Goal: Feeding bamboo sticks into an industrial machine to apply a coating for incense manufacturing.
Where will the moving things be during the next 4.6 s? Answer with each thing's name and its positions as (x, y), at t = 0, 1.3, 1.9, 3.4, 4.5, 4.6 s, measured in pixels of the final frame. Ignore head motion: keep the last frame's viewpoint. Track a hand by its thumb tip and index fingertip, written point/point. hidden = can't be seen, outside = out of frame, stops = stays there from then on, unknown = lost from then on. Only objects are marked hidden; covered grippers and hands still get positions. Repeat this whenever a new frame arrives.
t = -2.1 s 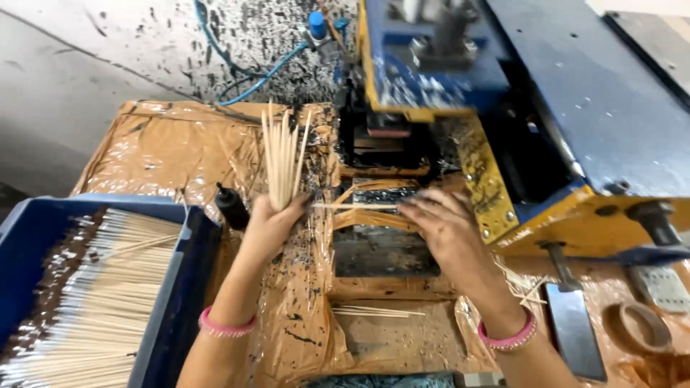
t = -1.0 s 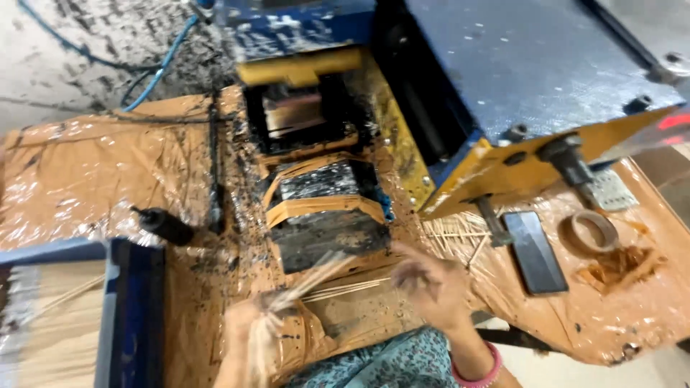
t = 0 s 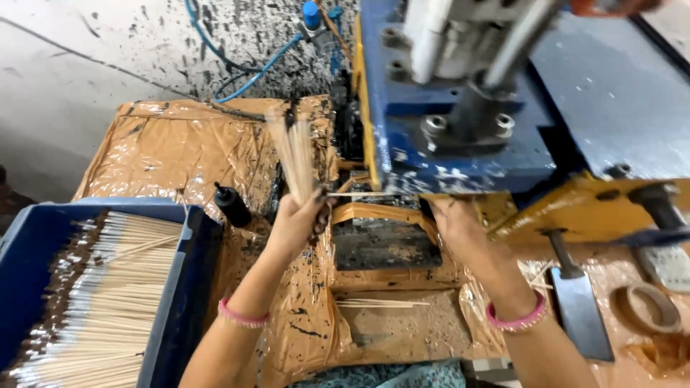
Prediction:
bundle of bamboo sticks: (294, 162) (326, 160) (233, 220) (259, 266) (321, 166) (311, 178)
left hand: (319, 198)/(324, 208) (327, 184)/(326, 178) (270, 243)/(271, 249) (284, 263)/(288, 253) (334, 193)/(339, 208) (325, 207)/(331, 214)
right hand: (435, 212)/(429, 203) (444, 219)/(429, 204) (523, 265)/(528, 252) (524, 263)/(529, 251) (443, 216)/(441, 209) (448, 218)/(443, 208)

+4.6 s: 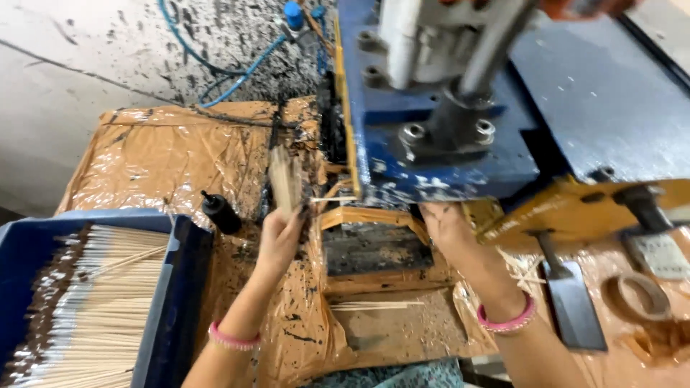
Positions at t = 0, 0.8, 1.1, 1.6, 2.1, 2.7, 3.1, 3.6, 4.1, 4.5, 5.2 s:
bundle of bamboo sticks: (286, 183) (281, 221) (259, 160) (250, 187) (357, 288) (259, 168) (241, 180) (268, 164) (264, 168) (263, 167) (360, 272)
single bamboo stick: hidden (362, 245) (345, 195) (372, 199) hidden hidden hidden hidden hidden hidden hidden
left hand: (303, 213)/(309, 220) (296, 244)/(301, 257) (293, 192)/(297, 202) (274, 206)/(292, 203) (338, 305)/(343, 309) (296, 193)/(299, 204) (287, 195)/(292, 203) (300, 186)/(305, 199) (299, 188)/(302, 201) (296, 190)/(300, 203) (339, 297)/(343, 292)
right hand: (428, 219)/(424, 208) (421, 250)/(414, 239) (410, 201)/(385, 188) (447, 218)/(433, 200) (413, 289)/(406, 268) (427, 215)/(403, 191) (427, 221)/(415, 207) (421, 206)/(405, 180) (423, 212)/(407, 184) (420, 207)/(414, 198) (413, 281)/(408, 260)

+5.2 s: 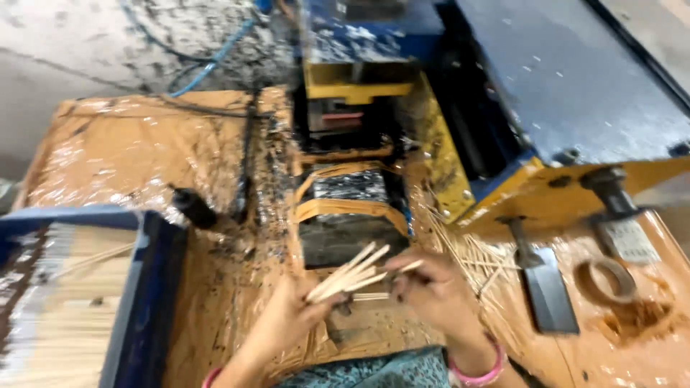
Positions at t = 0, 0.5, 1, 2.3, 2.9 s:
bundle of bamboo sticks: (345, 275) (269, 158) (258, 236) (253, 164) (343, 274)
single bamboo stick: (385, 276) (334, 192) (357, 211) hidden hidden
left hand: (324, 300)/(328, 296) (290, 192)/(294, 204) (260, 250)/(264, 231) (284, 194)/(287, 205) (310, 291)/(317, 290)
right hand: (397, 283)/(391, 261) (397, 196)/(375, 182) (425, 224)/(419, 210) (402, 207)/(392, 197) (415, 282)/(411, 269)

